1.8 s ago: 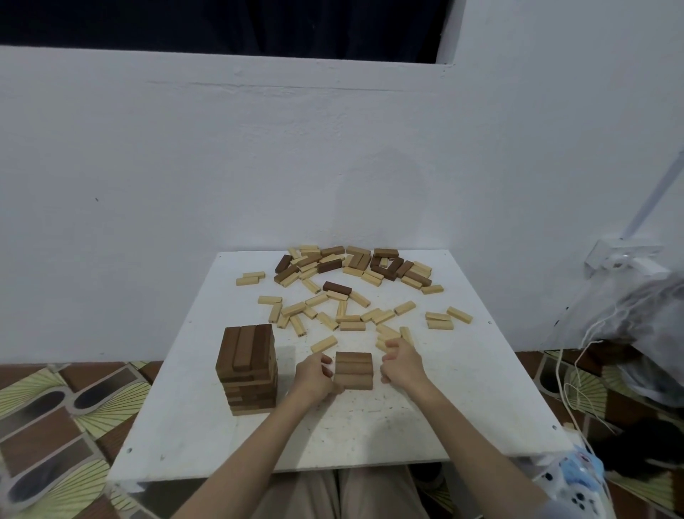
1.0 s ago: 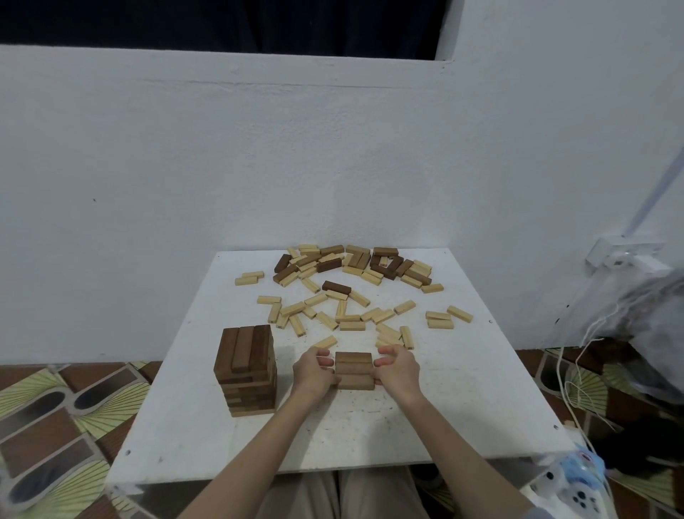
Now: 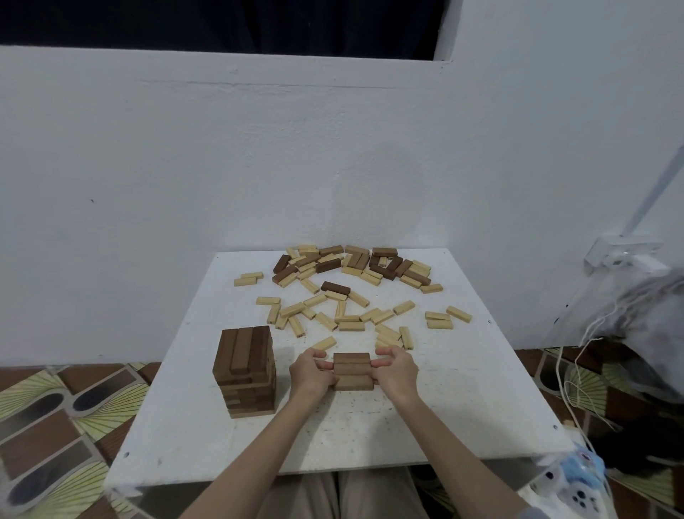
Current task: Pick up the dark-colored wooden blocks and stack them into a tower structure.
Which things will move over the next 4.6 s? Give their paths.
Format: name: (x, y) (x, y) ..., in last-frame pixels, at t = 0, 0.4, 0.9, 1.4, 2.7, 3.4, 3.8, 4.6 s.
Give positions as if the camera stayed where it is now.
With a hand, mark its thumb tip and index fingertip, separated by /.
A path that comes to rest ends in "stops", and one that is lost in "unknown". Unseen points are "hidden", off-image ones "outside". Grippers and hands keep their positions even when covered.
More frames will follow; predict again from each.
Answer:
row of three medium-brown wooden blocks: (353, 371) (350, 371) (350, 371) (350, 371) (353, 355) (341, 314) (286, 314) (242, 342)
left hand: (335, 378)/(324, 358) (333, 378)/(322, 358) (333, 377)/(322, 359) (333, 377)/(323, 358) (337, 362)/(327, 342) (321, 324)/(312, 301) (267, 322)/(256, 301) (221, 353)/(212, 329)
right hand: (373, 371)/(374, 353) (367, 371)/(373, 354) (368, 373)/(373, 357) (369, 375)/(371, 356) (371, 358)/(377, 340) (361, 318)/(370, 297) (306, 319)/(317, 295) (264, 344)/(274, 320)

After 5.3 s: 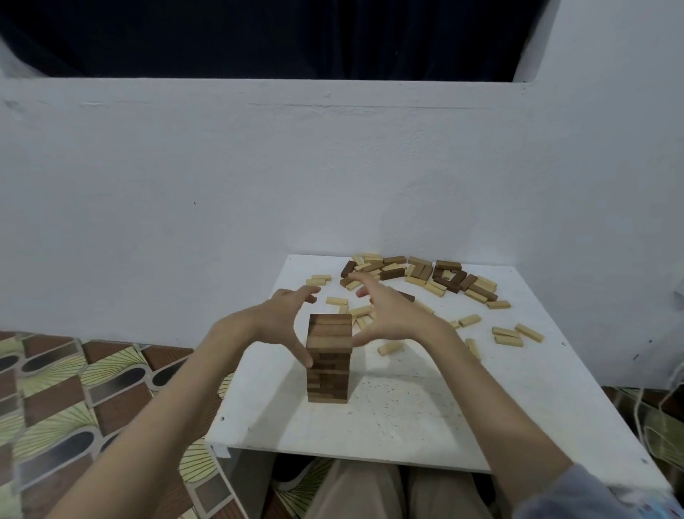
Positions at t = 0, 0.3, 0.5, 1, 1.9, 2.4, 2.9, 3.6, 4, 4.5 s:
left hand: (316, 363)/(322, 290) (313, 372)/(326, 288) (314, 373)/(328, 291) (319, 371)/(329, 293) (289, 326)/(310, 313) (290, 325)/(312, 313) (280, 326)/(309, 321) (286, 348)/(323, 347) (286, 355)/(324, 353) (290, 358)/(327, 357)
right hand: (346, 342)/(347, 275) (339, 372)/(333, 285) (336, 371)/(330, 286) (335, 362)/(328, 285) (356, 329)/(360, 312) (349, 323)/(354, 311) (360, 329)/(344, 312) (360, 347)/(331, 341) (365, 357)/(332, 349) (355, 362)/(334, 352)

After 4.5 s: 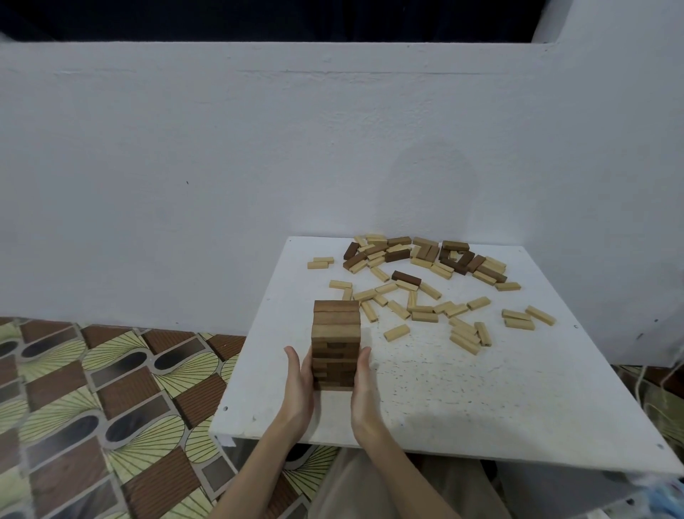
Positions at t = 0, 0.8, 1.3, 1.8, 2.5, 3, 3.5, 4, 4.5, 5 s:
left hand: (294, 346)/(333, 344) (293, 343)/(333, 341) (286, 308)/(303, 304) (286, 299)/(314, 291) (328, 353)/(323, 269) (329, 357)/(335, 278) (327, 355)/(335, 278) (382, 283)/(372, 249) (454, 306)/(444, 294) (416, 279)/(420, 270)
right hand: (363, 350)/(340, 340) (361, 350)/(339, 338) (380, 314)/(372, 304) (362, 309)/(365, 283) (338, 343)/(356, 254) (339, 355)/(342, 262) (342, 353)/(341, 263) (403, 326)/(404, 247) (471, 310)/(469, 286) (464, 283)/(460, 275)

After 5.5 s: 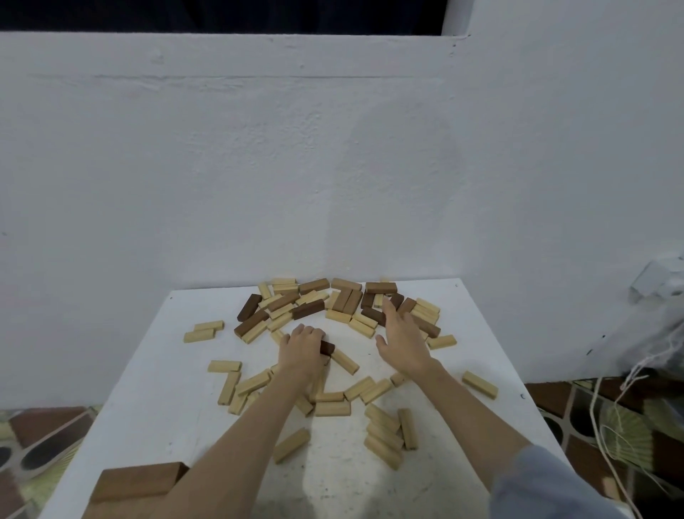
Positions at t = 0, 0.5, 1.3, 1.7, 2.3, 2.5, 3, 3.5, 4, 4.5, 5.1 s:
dark brown wooden block: (322, 347) (320, 348) hidden hidden (332, 346) (337, 377) (320, 419) (312, 443) (315, 462) (315, 482) (317, 479)
dark brown wooden block: (308, 308) (308, 308) (312, 307) (313, 311) (369, 344) (376, 381) (368, 425) (347, 468) (336, 485) stops
dark brown wooden block: (376, 317) (378, 327) (423, 346) (424, 351) (407, 383) (409, 406) (405, 459) (382, 477) (362, 491) (378, 472) (358, 476)
left hand: (317, 343)/(324, 326) (312, 337)/(318, 326) (329, 304)/(308, 304) (306, 316)/(303, 305) (362, 345)/(343, 350) (371, 384)/(347, 390) (322, 438)/(314, 427) (315, 457)/(302, 438) (318, 472)/(315, 453) (315, 461)/(304, 425) outside/(317, 439)
right hand: (380, 333)/(388, 295) (379, 332)/(389, 295) (425, 342)/(418, 330) (404, 347)/(403, 342) (395, 348)/(392, 368) (391, 372)/(391, 386) (382, 440)/(376, 451) (359, 484)/(358, 494) (342, 498)/(345, 514) (382, 460)/(372, 447) (356, 467)/(365, 448)

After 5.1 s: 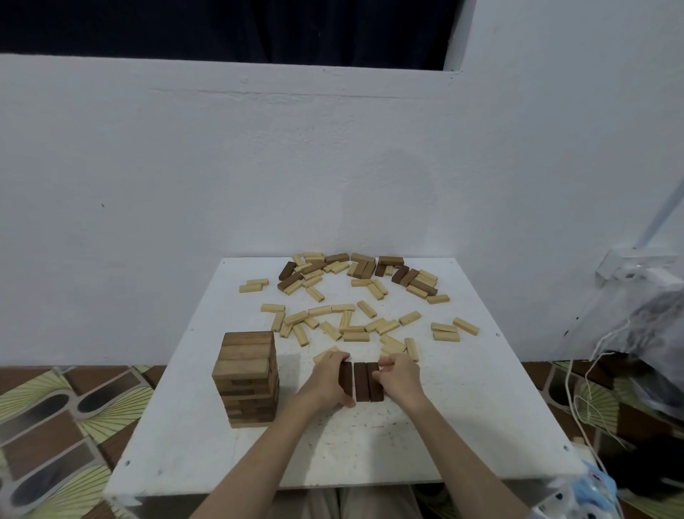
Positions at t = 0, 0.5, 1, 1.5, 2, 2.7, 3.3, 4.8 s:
dark brown wooden block: (346, 380) (348, 381) (348, 381) (349, 380) (349, 379) (348, 381) (350, 380) (228, 346)
dark brown wooden block: (361, 382) (362, 382) (361, 381) (361, 381) (361, 380) (361, 380) (364, 381) (240, 347)
dark brown wooden block: (375, 382) (375, 382) (374, 381) (374, 380) (374, 379) (373, 379) (376, 379) (256, 345)
left hand: (354, 404)/(346, 354) (358, 403)/(349, 354) (361, 405)/(352, 346) (361, 405)/(355, 347) (361, 403)/(358, 348) (362, 404)/(352, 342) (365, 404)/(355, 342) (236, 371)/(237, 296)
right hand: (375, 371)/(381, 362) (374, 374)/(379, 362) (381, 382)/(369, 340) (365, 407)/(360, 340) (363, 402)/(359, 340) (362, 404)/(361, 339) (365, 403)/(361, 338) (234, 373)/(241, 284)

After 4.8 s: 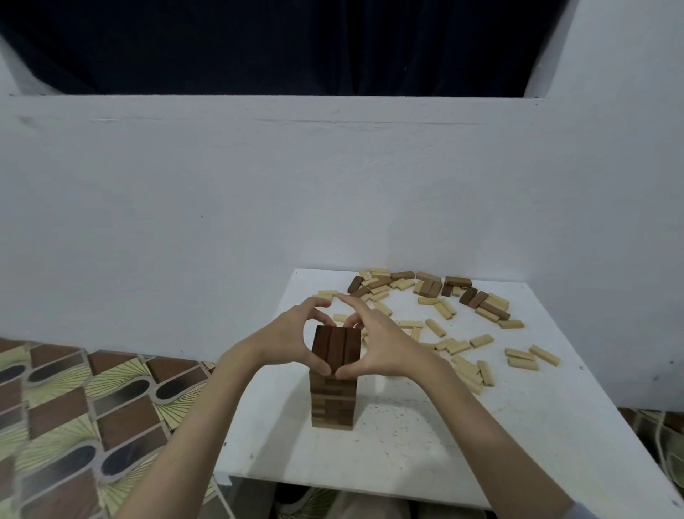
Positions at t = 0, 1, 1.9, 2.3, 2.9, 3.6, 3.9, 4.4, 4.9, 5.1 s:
left hand: (333, 371)/(331, 303) (325, 384)/(330, 306) (332, 384)/(334, 307) (280, 301)/(302, 298) (292, 342)/(315, 332) (289, 344)/(312, 336) (288, 344)/(313, 337) (290, 344)/(314, 333) (293, 343)/(320, 332) (284, 344)/(311, 340)
right hand: (331, 372)/(336, 291) (339, 386)/(339, 297) (329, 385)/(330, 295) (371, 303)/(384, 279) (356, 367)/(372, 330) (356, 364)/(371, 333) (357, 364)/(368, 334) (363, 364)/(365, 330) (357, 361)/(359, 328) (381, 357)/(375, 339)

